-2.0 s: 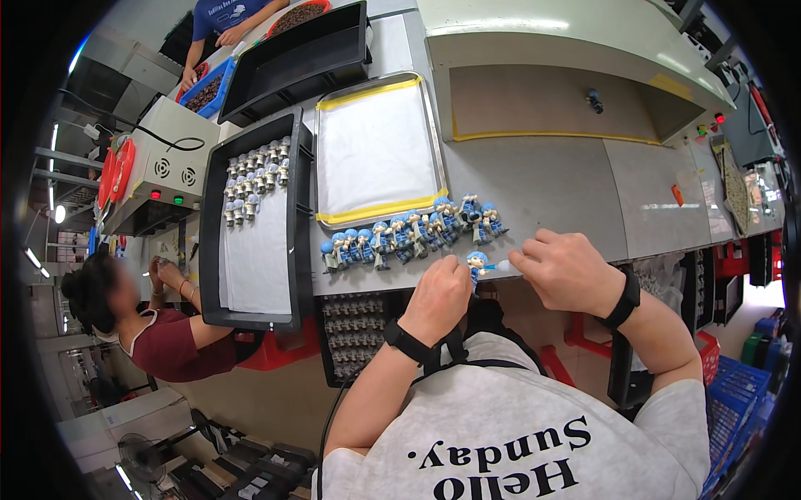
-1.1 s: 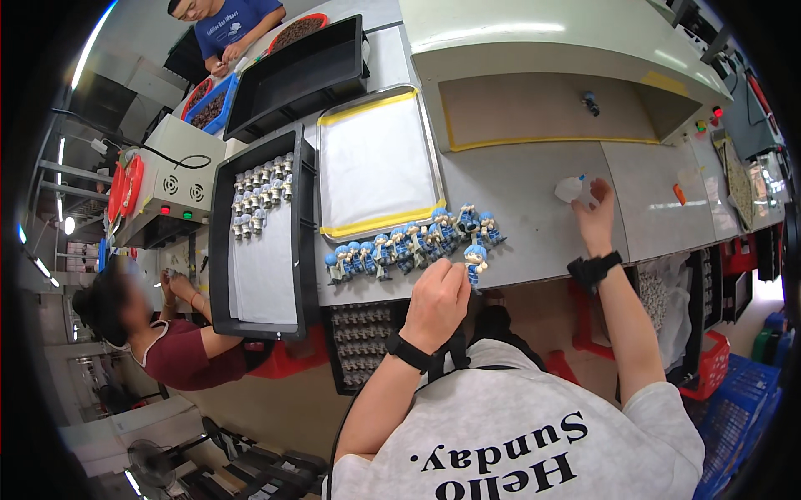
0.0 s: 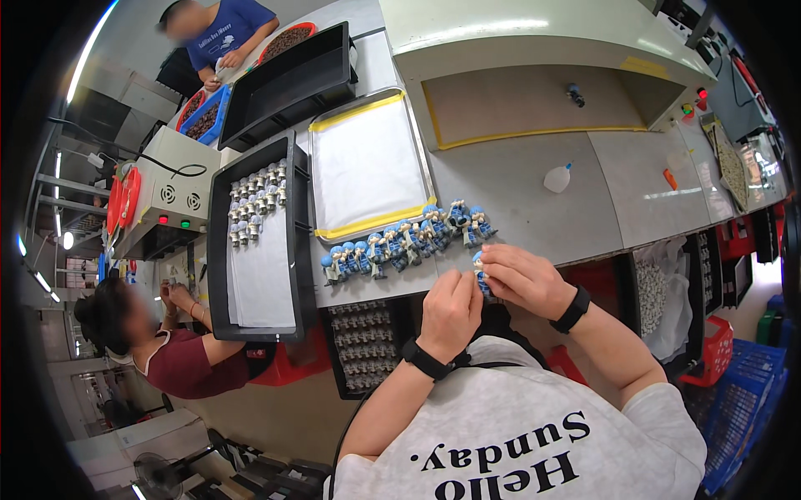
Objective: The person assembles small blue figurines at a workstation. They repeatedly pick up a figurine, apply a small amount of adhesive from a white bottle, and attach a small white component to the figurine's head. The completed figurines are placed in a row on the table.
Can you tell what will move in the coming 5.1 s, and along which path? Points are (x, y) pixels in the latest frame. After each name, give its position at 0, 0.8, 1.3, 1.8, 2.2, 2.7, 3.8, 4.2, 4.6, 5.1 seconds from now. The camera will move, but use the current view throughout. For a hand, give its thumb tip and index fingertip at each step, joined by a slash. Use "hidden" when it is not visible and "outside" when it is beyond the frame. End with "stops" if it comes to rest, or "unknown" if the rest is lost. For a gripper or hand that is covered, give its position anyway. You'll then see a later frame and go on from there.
blue-haired figurine: (481, 272) (486, 285) (488, 286) (493, 284) (491, 273) (492, 267) (483, 262) (472, 259) (458, 255) (354, 245)
left hand: (473, 284)/(475, 278) (477, 292)/(482, 281) (480, 294)/(486, 283) (482, 295)/(487, 282) (484, 292)/(486, 275) (483, 288)/(485, 269) (479, 282)/(478, 265) (471, 278)/(470, 262) (459, 274)/(453, 256) (363, 260)/(356, 247)
right hand: (491, 280)/(489, 265) (496, 287)/(497, 278) (498, 286)/(497, 277) (497, 292)/(503, 281) (498, 288)/(507, 286) (494, 286)/(501, 274) (489, 275)/(492, 267) (482, 265)/(484, 256) (466, 262)/(471, 247) (453, 263)/(454, 248)

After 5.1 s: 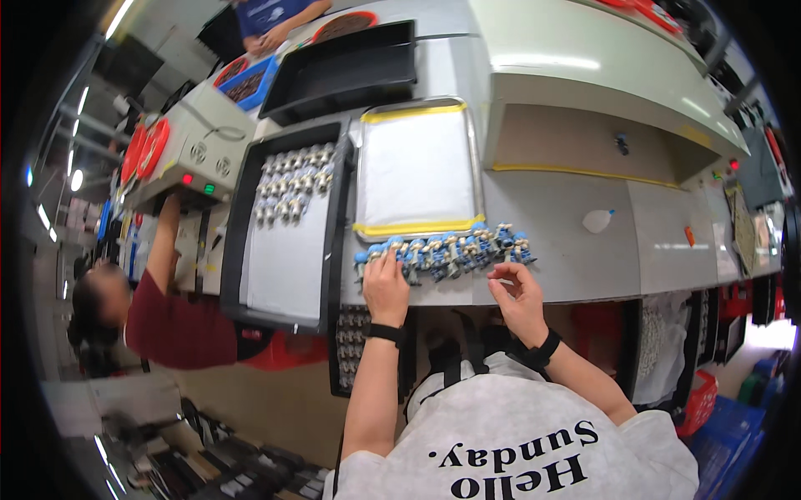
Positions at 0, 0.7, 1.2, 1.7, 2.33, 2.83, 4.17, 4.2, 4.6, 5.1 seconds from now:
white glue bottle with blue tip: (597, 221) (597, 221) (597, 221) (597, 221) (597, 221) (597, 221) (542, 278) stops
blue-haired figurine: (622, 145) (622, 145) (648, 195) (538, 284) (510, 303) (512, 297) (506, 292) stops
left hand: (398, 265)/(394, 250) (377, 278)/(369, 263) (523, 259)/(525, 244) (527, 301)/(529, 287) (497, 315)/(500, 303) (498, 305)/(500, 300) (494, 297)/(493, 296) stops
right hand: (492, 283)/(495, 269) (609, 161)/(608, 142) (640, 211)/(648, 199) (524, 312)/(549, 270) (509, 317)/(515, 280) (505, 315)/(509, 276) (552, 290)/(541, 269) (552, 290)/(541, 269) (553, 288)/(540, 269) (558, 287)/(543, 272)

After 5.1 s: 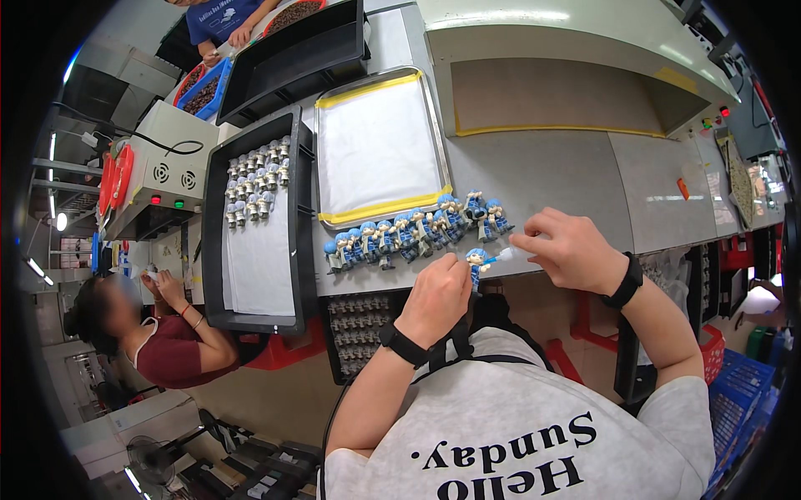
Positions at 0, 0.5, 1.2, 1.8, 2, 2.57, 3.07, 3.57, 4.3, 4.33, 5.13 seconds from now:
white glue bottle with blue tip: (513, 254) (530, 232) (580, 182) stops
blue-haired figurine: (477, 266) (471, 261) (480, 256) (491, 270) (490, 280) (499, 290) (501, 294) (504, 294) (505, 291) (505, 291) (493, 272)
left hand: (468, 273)/(464, 276) (464, 270)/(462, 270) (472, 267)/(471, 260) (480, 280)/(484, 270) (480, 289)/(486, 278) (488, 300)/(494, 289) (489, 303)/(496, 291) (490, 304)/(498, 290) (492, 304)/(500, 290) (493, 304)/(501, 290) (487, 297)/(490, 273)
right hand: (539, 257)/(520, 243) (542, 244)/(536, 224) (576, 203)/(591, 192) (499, 274)/(500, 262) (497, 279)/(501, 269) (505, 283)/(508, 277) (507, 287)/(511, 279) (507, 288)/(510, 278) (508, 285)/(517, 281) (508, 285)/(516, 281) (499, 277)/(523, 235)

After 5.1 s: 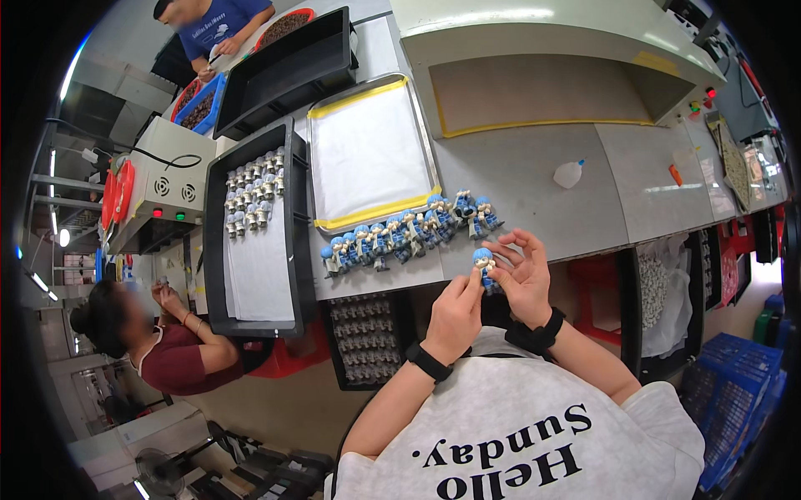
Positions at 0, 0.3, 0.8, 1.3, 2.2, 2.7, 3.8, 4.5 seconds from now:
blue-haired figurine: (484, 267) (479, 266) (404, 247) (347, 247) hidden hidden hidden hidden
left hand: (480, 292)/(481, 269) (487, 290)/(481, 270) (411, 258)/(405, 251) (365, 244)/(345, 244) (397, 227)/(330, 224) (384, 249)/(330, 240) (373, 243)/(346, 249) (370, 245)/(355, 248)
right hand: (491, 272)/(513, 229) (490, 273)/(506, 235) (491, 249)/(496, 206) (506, 233)/(512, 204) (470, 196)/(498, 167) (457, 210)/(491, 189) (479, 256)/(484, 220) (449, 208)/(456, 182)

